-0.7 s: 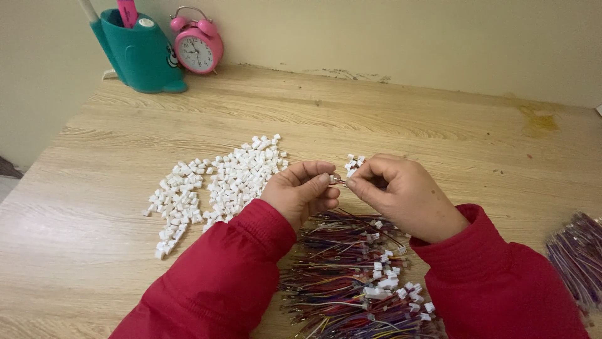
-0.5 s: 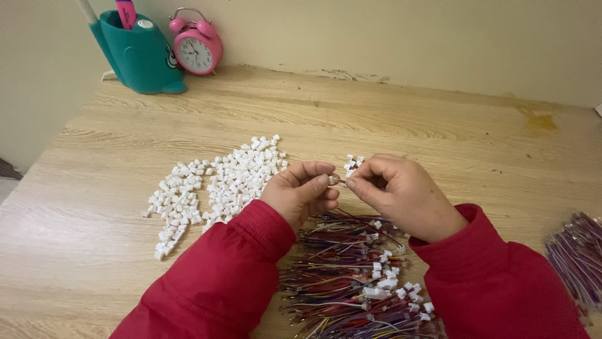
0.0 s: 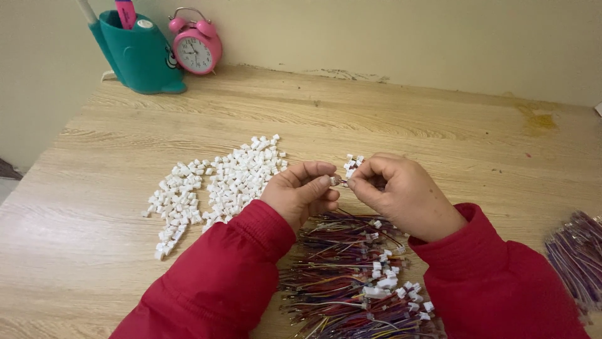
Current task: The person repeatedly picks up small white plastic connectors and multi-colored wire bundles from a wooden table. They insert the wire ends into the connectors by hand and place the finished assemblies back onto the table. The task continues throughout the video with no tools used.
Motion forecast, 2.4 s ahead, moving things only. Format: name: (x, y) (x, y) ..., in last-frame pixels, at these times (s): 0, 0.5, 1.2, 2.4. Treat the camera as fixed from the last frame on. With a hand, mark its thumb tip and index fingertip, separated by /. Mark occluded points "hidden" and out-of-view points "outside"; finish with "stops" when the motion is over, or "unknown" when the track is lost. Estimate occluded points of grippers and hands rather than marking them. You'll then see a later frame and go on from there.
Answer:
short multi-colored wire bundle: (345, 183) (346, 184) (346, 185) (358, 182)
left hand: (329, 180)/(331, 171) (330, 181)/(332, 173) (336, 185)/(334, 175) (331, 194)/(338, 183)
right hand: (350, 184)/(354, 189) (352, 184)/(357, 189) (351, 184)/(354, 190) (353, 210)/(356, 206)

